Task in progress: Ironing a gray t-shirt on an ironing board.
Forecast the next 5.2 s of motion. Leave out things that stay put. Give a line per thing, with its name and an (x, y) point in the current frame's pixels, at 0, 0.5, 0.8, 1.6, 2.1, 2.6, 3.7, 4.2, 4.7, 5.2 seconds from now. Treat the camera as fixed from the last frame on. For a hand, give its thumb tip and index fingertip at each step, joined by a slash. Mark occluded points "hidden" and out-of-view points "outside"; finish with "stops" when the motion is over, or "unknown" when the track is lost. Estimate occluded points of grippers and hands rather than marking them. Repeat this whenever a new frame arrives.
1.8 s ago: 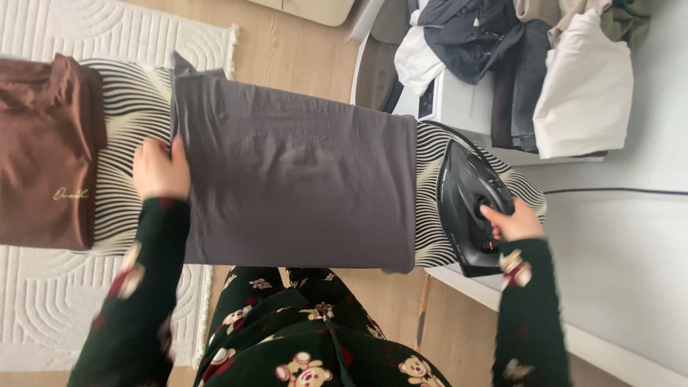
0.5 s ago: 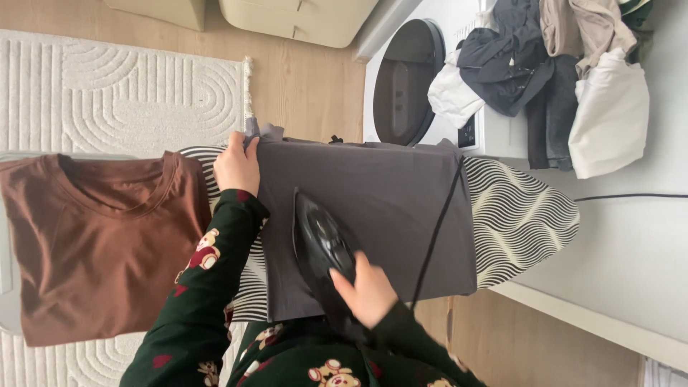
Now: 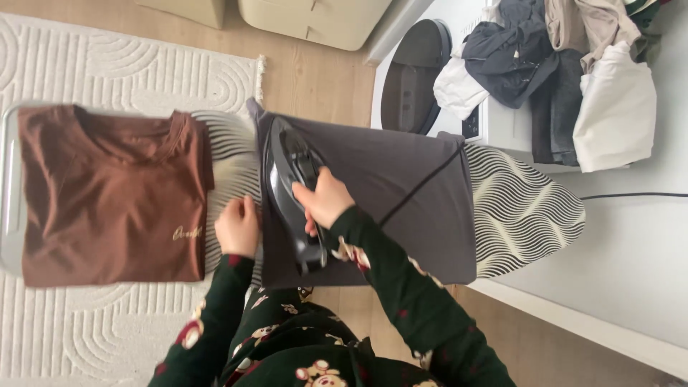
gray t-shirt: (368, 199) (364, 192) (369, 188) (362, 186) (359, 174) (357, 172) (348, 201) (347, 193) (341, 184) (357, 180)
black steam iron: (299, 193) (314, 243) (312, 267) (296, 230) (283, 168) (290, 244) (517, 255) (545, 225) (548, 220) (548, 220)
left hand: (249, 195)/(248, 207) (263, 254)/(256, 252) (262, 234)/(253, 234) (264, 77)/(252, 84) (245, 60)/(244, 73) (242, 64)/(241, 77) (255, 227)/(241, 238) (234, 199)/(219, 207) (242, 94)/(232, 102) (243, 60)/(235, 52)
right hand: (295, 186)/(311, 188) (308, 243)/(324, 242) (310, 273)/(327, 269) (292, 228)/(311, 235) (274, 162)/(296, 174) (283, 248)/(307, 250) (531, 250)/(534, 249) (564, 223)/(577, 227) (450, 124)/(451, 135) (470, 110)/(477, 112)

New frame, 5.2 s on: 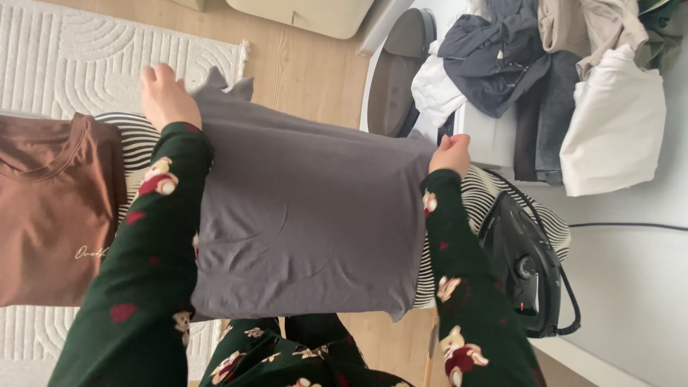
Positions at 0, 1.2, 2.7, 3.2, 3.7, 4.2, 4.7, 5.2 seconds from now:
gray t-shirt: (310, 215) (300, 244) (294, 247) (309, 256) (301, 232) (301, 230) (289, 238) (291, 239)
black steam iron: (521, 269) (521, 269) (400, 275) (253, 270) (304, 285) (274, 307) (321, 228) (340, 216)
left hand: (183, 85)/(173, 78) (164, 321)/(154, 329) (170, 287)/(163, 300) (175, 288)/(169, 301) (170, 287)/(164, 300) (170, 286)/(164, 297) (167, 290)/(163, 300) (166, 286)/(159, 293)
right hand: (443, 139)/(452, 142) (427, 304)/(435, 309) (415, 294)/(425, 266) (271, 276)/(269, 259) (321, 299)/(320, 279) (300, 328)/(300, 297) (320, 234)/(344, 213) (338, 209)/(357, 212)

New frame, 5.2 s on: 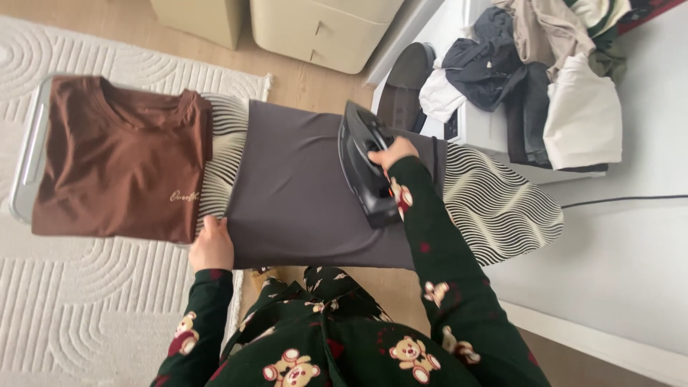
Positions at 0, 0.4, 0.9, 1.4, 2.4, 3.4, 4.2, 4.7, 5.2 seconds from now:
gray t-shirt: (328, 188) (336, 189) (338, 190) (340, 194) (340, 198) (323, 195) (349, 150) (395, 70) (484, 31)
black steam iron: (371, 164) (404, 185) (398, 156) (350, 141) (444, 205) (536, 191) stops
left hand: (224, 220)/(216, 228) (250, 144)/(237, 153) (239, 122)/(231, 130) (240, 121)/(233, 130) (234, 208)/(226, 209) (209, 252)/(208, 270) (389, 169)/(388, 154) outside outside
right hand: (371, 156)/(385, 160) (408, 180)/(431, 165) (407, 163)/(413, 143) (359, 153)/(361, 132) (448, 208)/(459, 187) (450, 179)/(449, 183) (479, 106)/(463, 101) (518, 64)/(518, 60) outside

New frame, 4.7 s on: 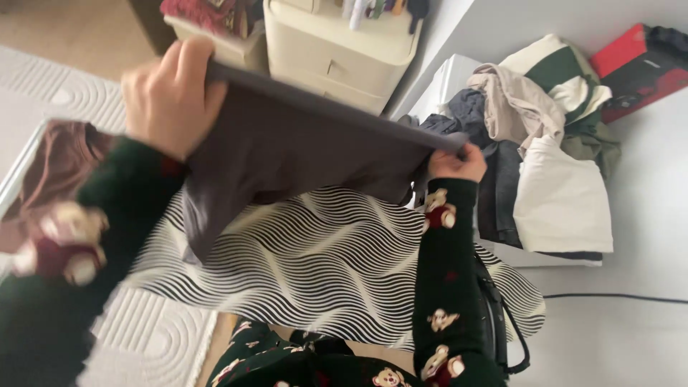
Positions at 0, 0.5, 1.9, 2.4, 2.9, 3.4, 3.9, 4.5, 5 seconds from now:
gray t-shirt: (301, 145) (338, 124) (287, 253) (275, 248) (277, 257) (283, 251) (266, 239) (256, 231) (254, 237)
black steam iron: (490, 317) (490, 317) (490, 317) (490, 317) (490, 317) (470, 317) (337, 257) (244, 270) (240, 284)
left hand: (206, 72)/(198, 60) (99, 37)/(90, 19) (202, 164)/(193, 166) (253, 199)/(251, 173) (180, 267)/(163, 236) (149, 258)/(123, 271) (126, 252)/(111, 264) (130, 256)/(115, 266) (139, 240)/(126, 247)
right hand: (466, 142)/(466, 138) (595, 201)/(607, 191) (421, 221)/(429, 226) (309, 236)/(336, 211) (436, 281)/(479, 274) (491, 321)/(497, 326) (381, 310)/(388, 279) (282, 304)/(294, 285) (272, 321)/(284, 300)

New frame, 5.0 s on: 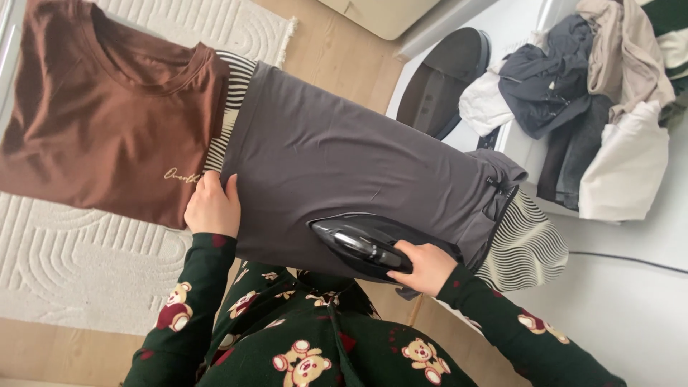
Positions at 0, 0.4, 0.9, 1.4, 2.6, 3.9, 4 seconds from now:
gray t-shirt: (355, 183) (367, 181) (352, 183) (333, 176) (357, 193) (352, 208) (360, 213)
black steam iron: (376, 247) (335, 242) (496, 276) (590, 270) stops
left hand: (233, 176)/(218, 182) (235, 166)/(226, 173) (236, 166)/(224, 172) (235, 191)/(209, 194) (212, 221)/(205, 229) (179, 263)/(186, 259) (196, 246)/(208, 240)
right hand: (390, 276)/(396, 256) (344, 276)/(354, 251) (493, 287)/(501, 264) (590, 265)/(597, 271) (490, 283)/(487, 288) (525, 333)/(509, 315) (518, 309)/(512, 297)

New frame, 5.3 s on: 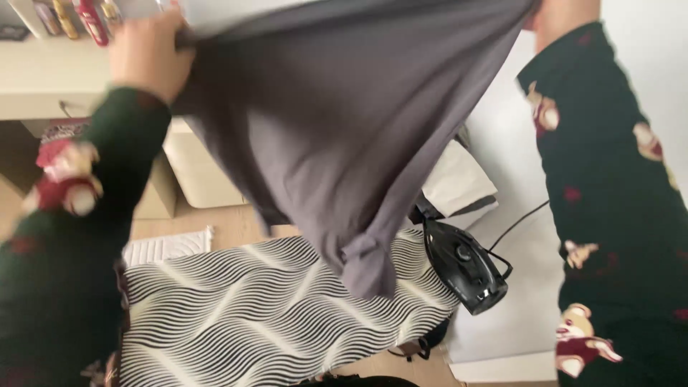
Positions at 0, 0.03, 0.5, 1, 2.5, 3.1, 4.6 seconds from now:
gray t-shirt: (339, 113) (339, 112) (297, 110) (268, 119) (270, 325) (283, 324) (273, 324)
left hand: (190, 49)/(183, 39) (185, 39)/(177, 24) unknown
right hand: outside outside outside (467, 101)/(468, 86) (407, 367)/(397, 362) (348, 227)/(359, 229) (403, 316)/(409, 312)

